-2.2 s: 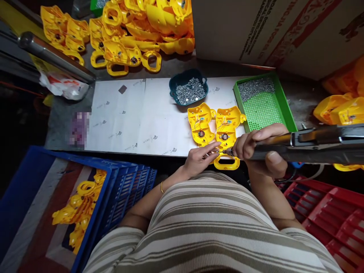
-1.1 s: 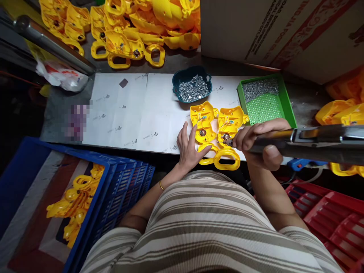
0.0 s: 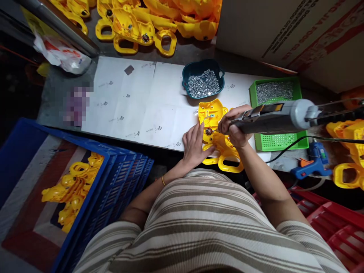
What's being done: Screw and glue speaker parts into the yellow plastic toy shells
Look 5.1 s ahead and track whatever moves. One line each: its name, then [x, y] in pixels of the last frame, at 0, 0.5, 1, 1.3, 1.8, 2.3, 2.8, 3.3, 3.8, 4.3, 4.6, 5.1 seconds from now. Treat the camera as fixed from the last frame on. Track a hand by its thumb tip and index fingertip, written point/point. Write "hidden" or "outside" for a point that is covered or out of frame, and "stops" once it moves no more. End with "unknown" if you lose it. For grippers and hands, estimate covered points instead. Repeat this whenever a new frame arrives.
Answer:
grey electric screwdriver: [272, 118] [258, 122] [353, 125] outside outside [357, 163] outside outside outside [360, 163] [310, 135] [269, 126]
left hand: [217, 146]/[203, 123] [215, 145]/[205, 122] [220, 152]/[211, 127] [202, 108]/[201, 101] [206, 86]/[206, 86] [215, 105]/[215, 103] [226, 151]/[224, 145] [227, 154]/[225, 142] [226, 154]/[228, 154] [219, 151]/[216, 137] [217, 146]/[202, 123] [215, 146]/[206, 126]
right hand: [230, 129]/[230, 116] [218, 132]/[221, 120] [291, 131]/[288, 117] [297, 142]/[294, 125] [293, 155]/[290, 139] [295, 156]/[294, 142] [333, 188]/[332, 167] [314, 178]/[312, 161] [304, 174]/[291, 159] [285, 164]/[273, 147] [253, 141]/[251, 127] [229, 137]/[228, 123]

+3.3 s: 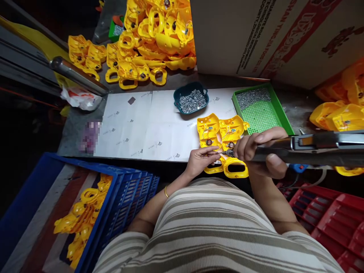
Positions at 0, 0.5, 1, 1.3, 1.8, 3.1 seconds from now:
grey electric screwdriver: [313, 150] [303, 147] [293, 141] [269, 128] [245, 127] [310, 132]
left hand: [220, 157]/[219, 147] [220, 158]/[223, 158] [213, 156]/[210, 144] [213, 153]/[196, 134] [211, 152]/[201, 136] [208, 151]/[200, 133]
right hand: [272, 159]/[265, 146] [264, 157]/[256, 148] [250, 153]/[241, 141] [230, 140]/[228, 130] [215, 141]/[214, 129] [261, 139]/[263, 123]

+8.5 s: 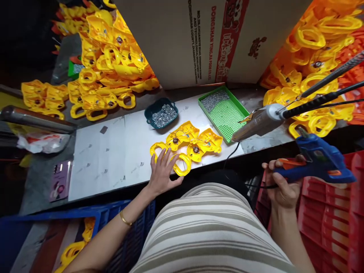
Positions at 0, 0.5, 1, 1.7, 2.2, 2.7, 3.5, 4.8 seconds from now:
blue hot glue gun: [318, 161] [280, 173] [239, 164] [230, 162] [230, 162] [230, 162] [229, 162] [213, 137]
yellow toy shell with speaker: [197, 150] [195, 153] [185, 158] stops
left hand: [183, 174]/[180, 154] [187, 167]/[189, 152] [196, 171]/[191, 150] [209, 166]/[200, 143] [210, 166]/[201, 143] [210, 166]/[201, 143] [210, 166]/[202, 143] [196, 139]/[189, 123]
right hand: [271, 172]/[290, 160] [260, 188]/[254, 172] [237, 178]/[230, 173] [231, 174]/[227, 173] [230, 175]/[229, 176] [231, 173]/[233, 178] [231, 174]/[236, 178] [215, 149]/[216, 152]

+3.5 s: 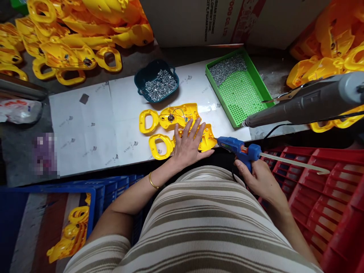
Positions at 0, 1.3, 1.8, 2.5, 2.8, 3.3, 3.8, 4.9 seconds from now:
blue hot glue gun: [239, 150] [224, 122] [222, 123] [222, 122] [223, 122] [221, 123] [258, 159] [299, 122]
left hand: [212, 151]/[205, 124] [198, 119]/[191, 99] [198, 119]/[192, 99] [197, 119]/[192, 100] [197, 119]/[192, 100] [192, 120]/[191, 100] [191, 118]/[188, 99] [182, 126]/[171, 107]
right hand: [236, 161]/[239, 166] [221, 133]/[220, 135] [220, 133]/[220, 137] [221, 133]/[223, 138] [221, 133]/[225, 139] [220, 135]/[223, 142] [243, 166]/[240, 156] [291, 126]/[289, 128]

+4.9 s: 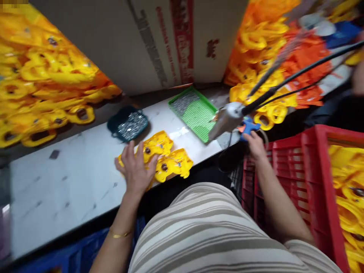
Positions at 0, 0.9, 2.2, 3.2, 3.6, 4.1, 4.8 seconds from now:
blue hot glue gun: [249, 129] [238, 139] stops
yellow toy shell with speaker: [166, 167] [162, 173] [167, 171] [167, 171] [167, 171] [166, 172] [163, 182]
left hand: [158, 156]/[146, 142] [167, 179]/[157, 169] [168, 173]/[166, 165] [187, 165]/[188, 167] [187, 165]/[188, 167] [187, 168]/[187, 169] [184, 175]/[182, 171]
right hand: [245, 133]/[246, 135] [163, 164]/[163, 162] [192, 161]/[193, 160] [198, 163]/[196, 155] [195, 167]/[191, 158] [189, 165]/[188, 162] [184, 174]/[184, 170]

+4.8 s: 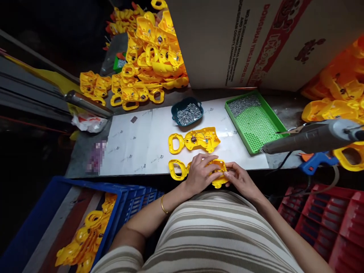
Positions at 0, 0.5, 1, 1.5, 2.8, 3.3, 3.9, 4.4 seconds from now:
yellow toy shell with speaker: [199, 171] [201, 167] [201, 164] [200, 162] stops
left hand: [222, 173]/[220, 169] [224, 168]/[225, 158] [217, 161]/[217, 152] [194, 155]/[194, 150] [211, 131]/[212, 129] [212, 132]/[211, 134] stops
right hand: [224, 173]/[222, 168] [224, 167]/[223, 164] [215, 137]/[214, 136] [193, 128]/[193, 130] [212, 127]/[214, 129] [222, 129]/[220, 126] [219, 133]/[215, 130] [215, 128]/[212, 133]

